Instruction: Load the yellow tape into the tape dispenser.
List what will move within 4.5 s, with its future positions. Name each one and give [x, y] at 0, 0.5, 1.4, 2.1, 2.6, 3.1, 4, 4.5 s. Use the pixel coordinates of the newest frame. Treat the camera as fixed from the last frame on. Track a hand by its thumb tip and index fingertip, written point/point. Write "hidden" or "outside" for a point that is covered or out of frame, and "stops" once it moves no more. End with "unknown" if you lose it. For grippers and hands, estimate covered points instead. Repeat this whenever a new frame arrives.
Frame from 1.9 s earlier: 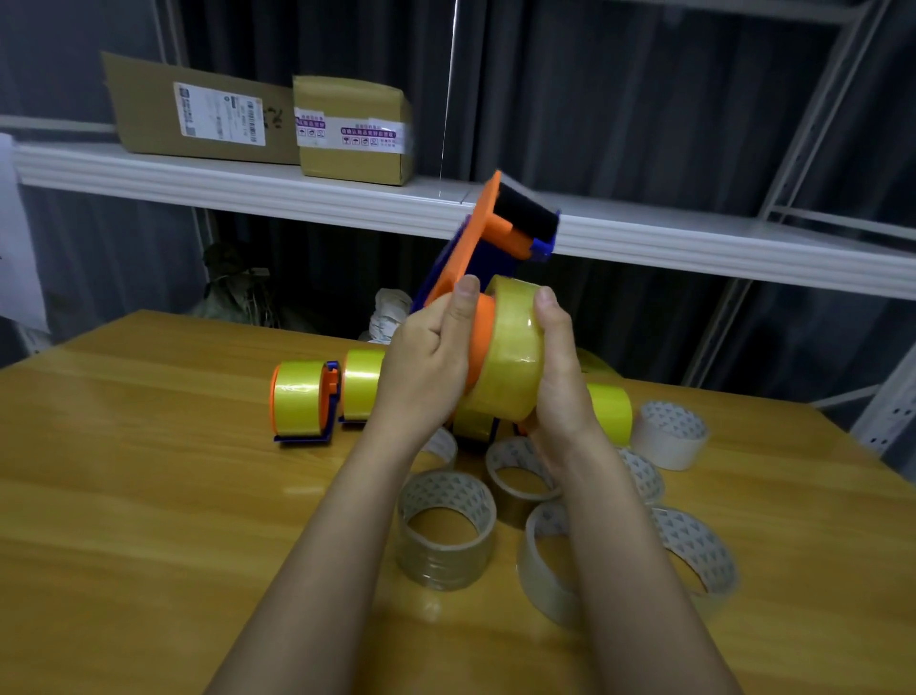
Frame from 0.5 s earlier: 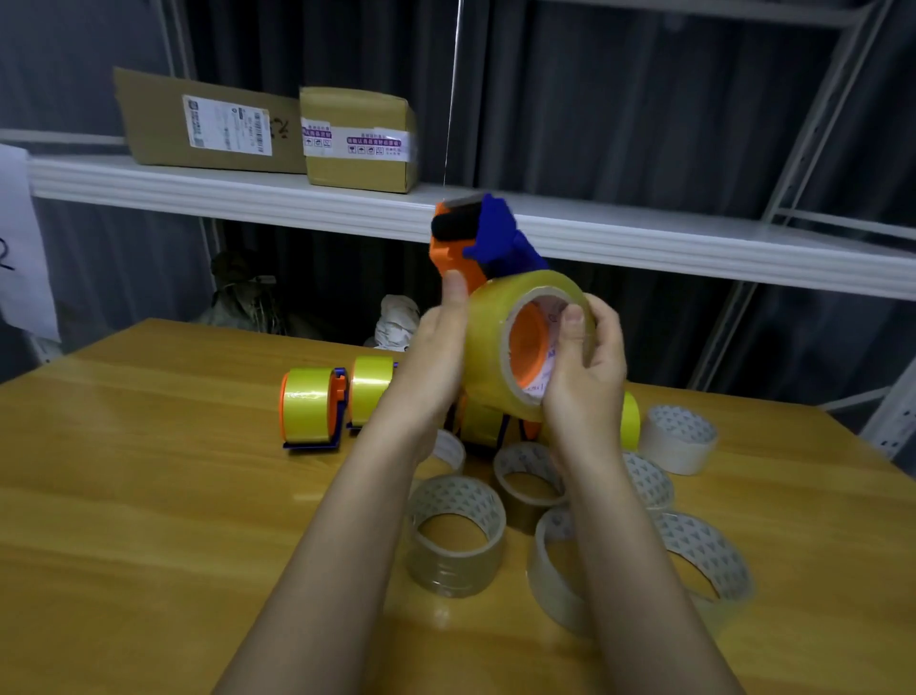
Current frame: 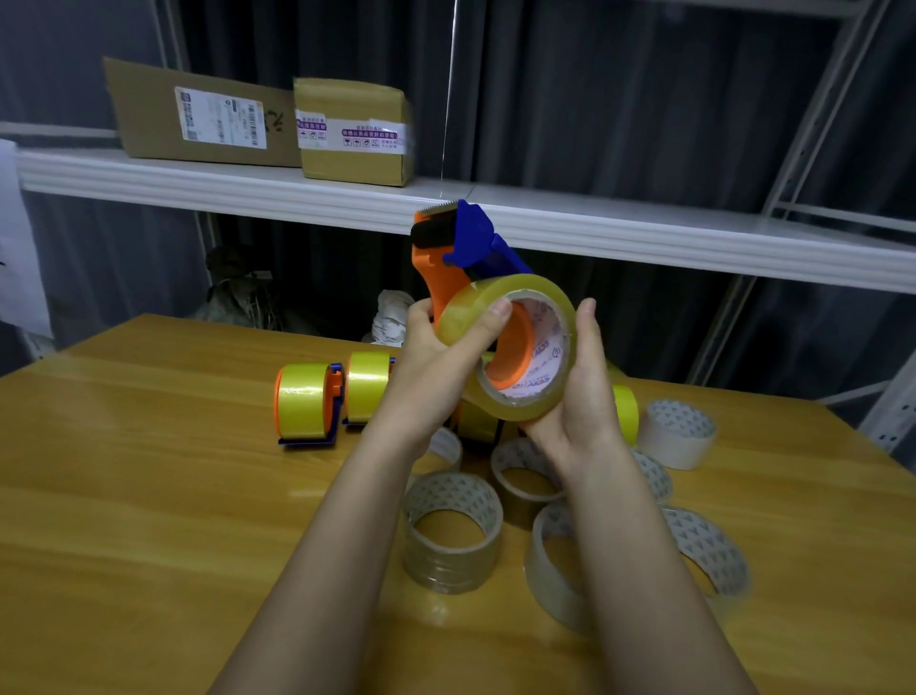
orange and blue tape dispenser: [458, 275] [456, 276] [450, 294] [457, 287] [498, 270] [494, 259] [516, 255] [514, 276]
yellow tape roll: [511, 345] [502, 349] [499, 357] [496, 363] [520, 351] [517, 341] [499, 340] [503, 357]
left hand: [504, 304]/[462, 288] [509, 301]/[480, 292] [509, 296]/[491, 307] [499, 297]/[486, 297] [517, 296]/[507, 312] [461, 265]/[508, 312] [495, 274]/[519, 312] [513, 305]/[512, 323]
right hand: [579, 302]/[513, 310] [570, 291]/[520, 310] [571, 294]/[532, 310] [569, 302]/[515, 320] [599, 305]/[531, 320] [581, 303]/[544, 309] [491, 347]/[531, 268] [513, 306]/[494, 304]

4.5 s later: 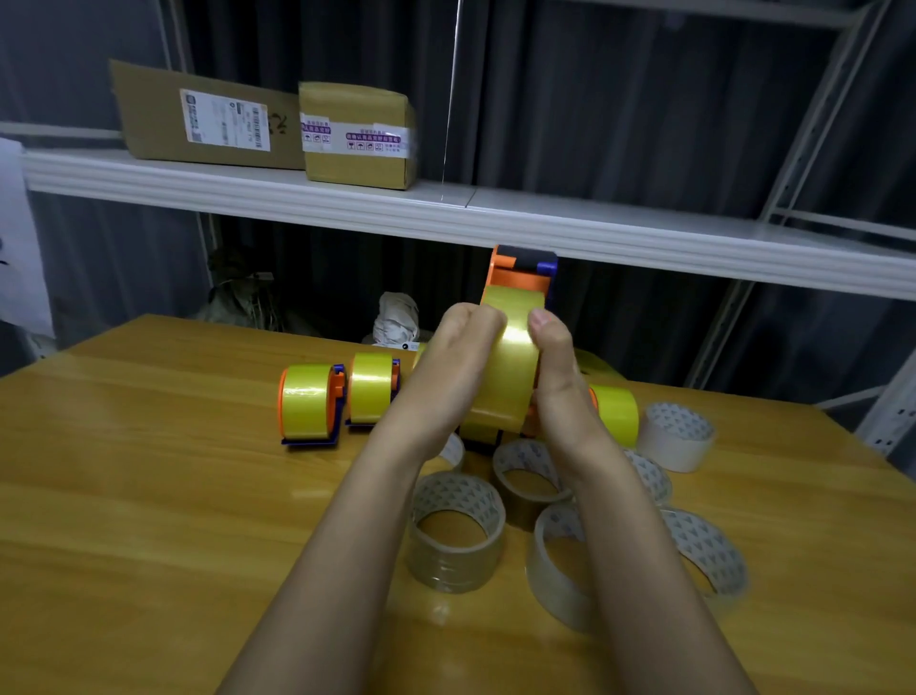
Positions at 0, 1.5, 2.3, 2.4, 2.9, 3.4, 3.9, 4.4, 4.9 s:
orange and blue tape dispenser: [518, 279] [515, 272] [528, 258] [529, 257] [523, 258] [515, 270] [515, 273] [521, 270] [503, 264]
yellow tape roll: [507, 358] [494, 348] [522, 338] [521, 337] [506, 339] [493, 343] [492, 346] [510, 347] [485, 337]
left hand: [517, 308]/[516, 325] [496, 314]/[504, 319] [519, 354]/[530, 314] [515, 355]/[528, 314] [497, 316]/[518, 304] [485, 312]/[517, 337] [486, 311]/[521, 337] [506, 336]/[518, 318] [485, 309]/[491, 320]
right hand: [518, 309]/[497, 307] [495, 336]/[502, 295] [546, 288]/[483, 305] [546, 292]/[485, 305] [506, 341]/[523, 272] [489, 366]/[518, 273] [482, 377]/[515, 274] [513, 341]/[517, 283] [467, 377]/[516, 276]

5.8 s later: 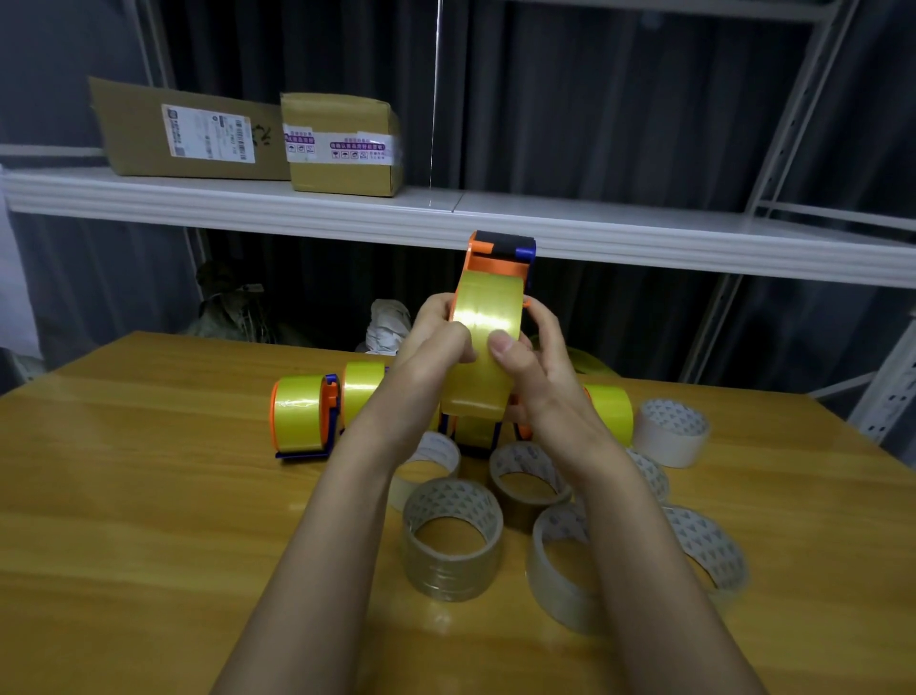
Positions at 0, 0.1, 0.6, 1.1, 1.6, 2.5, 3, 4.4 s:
orange and blue tape dispenser: [495, 267] [492, 265] [497, 264] [502, 264] [502, 271] [501, 273] [500, 273] [509, 305]
yellow tape roll: [482, 344] [480, 341] [478, 340] [489, 344] [487, 348] [486, 349] [488, 350] [483, 364]
left hand: [481, 348]/[489, 319] [480, 342]/[486, 315] [470, 322]/[484, 321] [489, 355]/[499, 313] [483, 340]/[501, 315] [485, 315]/[494, 327] [487, 347]/[498, 317] [467, 291]/[475, 356]
right hand: [487, 343]/[500, 288] [495, 338]/[507, 288] [471, 375]/[505, 279] [507, 330]/[504, 296] [488, 366]/[510, 277] [491, 344]/[497, 295] [510, 327]/[501, 294] [473, 368]/[483, 332]

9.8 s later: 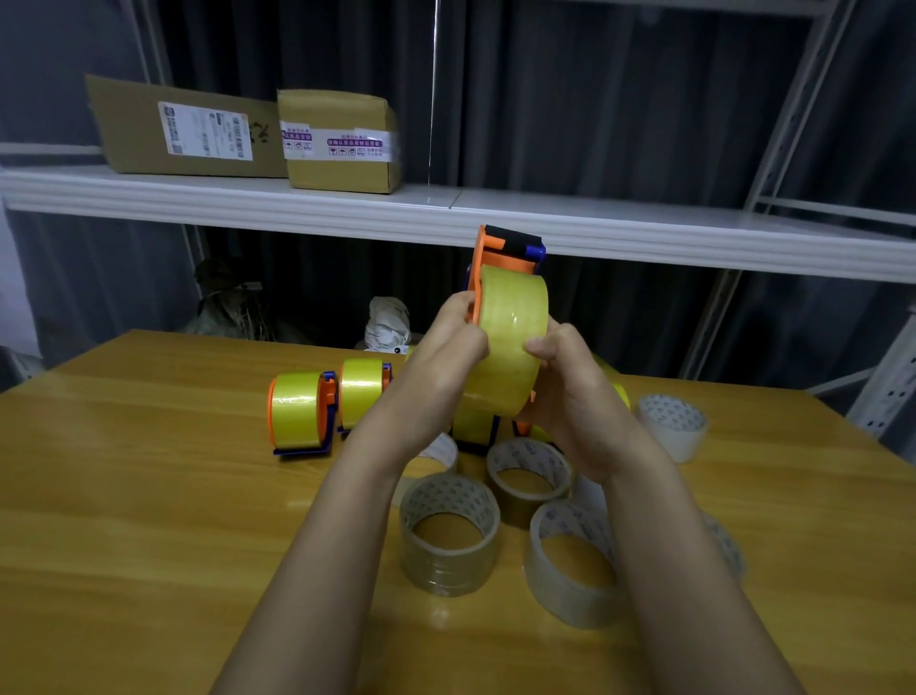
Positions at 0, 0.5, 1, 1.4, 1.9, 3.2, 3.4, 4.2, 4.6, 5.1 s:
orange and blue tape dispenser: hidden hidden [476, 265] [430, 287] [431, 291] stops
yellow tape roll: [508, 341] [504, 341] [499, 335] [474, 337] stops
right hand: [516, 341]/[478, 307] [517, 338]/[473, 307] [512, 318]/[504, 292] [496, 340]/[492, 323] [503, 336]/[497, 332] [491, 341]/[486, 344] [496, 338]/[491, 343] [487, 340]/[482, 335] [489, 338]/[484, 337] [491, 337]/[489, 339]

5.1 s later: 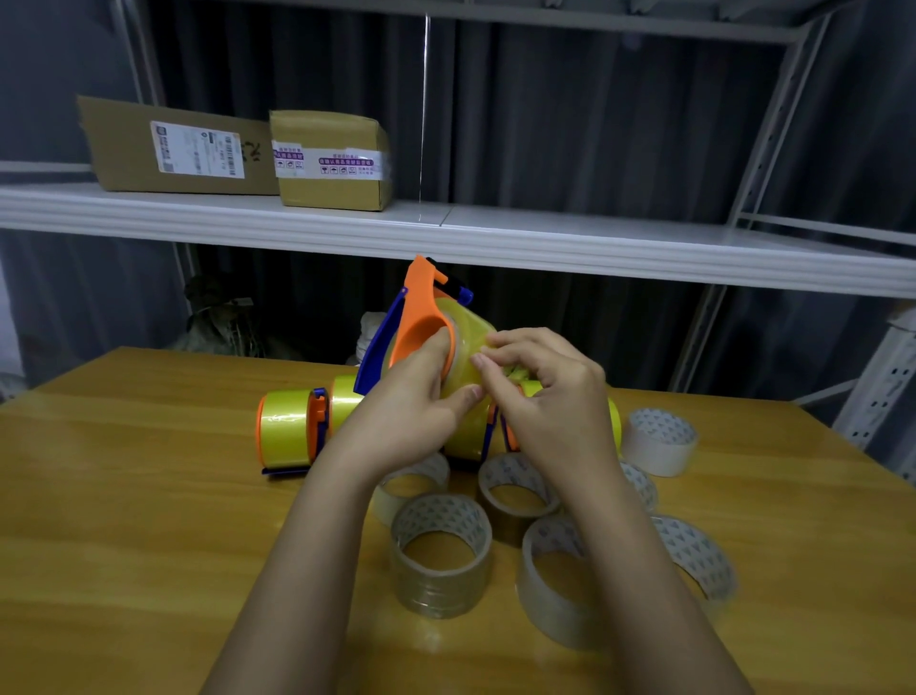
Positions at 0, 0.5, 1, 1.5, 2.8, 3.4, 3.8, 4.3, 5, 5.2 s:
orange and blue tape dispenser: [418, 312] [417, 313] [420, 313] [416, 318] [418, 311] [409, 303] [420, 312] [426, 307] [499, 404] [499, 379]
yellow tape roll: [462, 357] [462, 357] [465, 358] [461, 363] [468, 354] [464, 348] [472, 354] [478, 351] [472, 391] [460, 394]
left hand: [487, 384]/[483, 346] [487, 383]/[483, 344] [493, 383]/[485, 351] [490, 388]/[480, 346] [502, 370]/[493, 347] [493, 369]/[479, 358] [498, 376]/[489, 332] [511, 374]/[502, 342] [500, 334]/[459, 396] [474, 335]/[421, 401]
right hand: [481, 355]/[479, 357] [475, 359]/[477, 354] [481, 361]/[483, 357] [482, 357]/[477, 362] [492, 356]/[487, 353] [486, 350]/[480, 347] [526, 329]/[509, 314] [516, 338]/[506, 338] [542, 340]/[519, 337] [532, 333]/[529, 318]

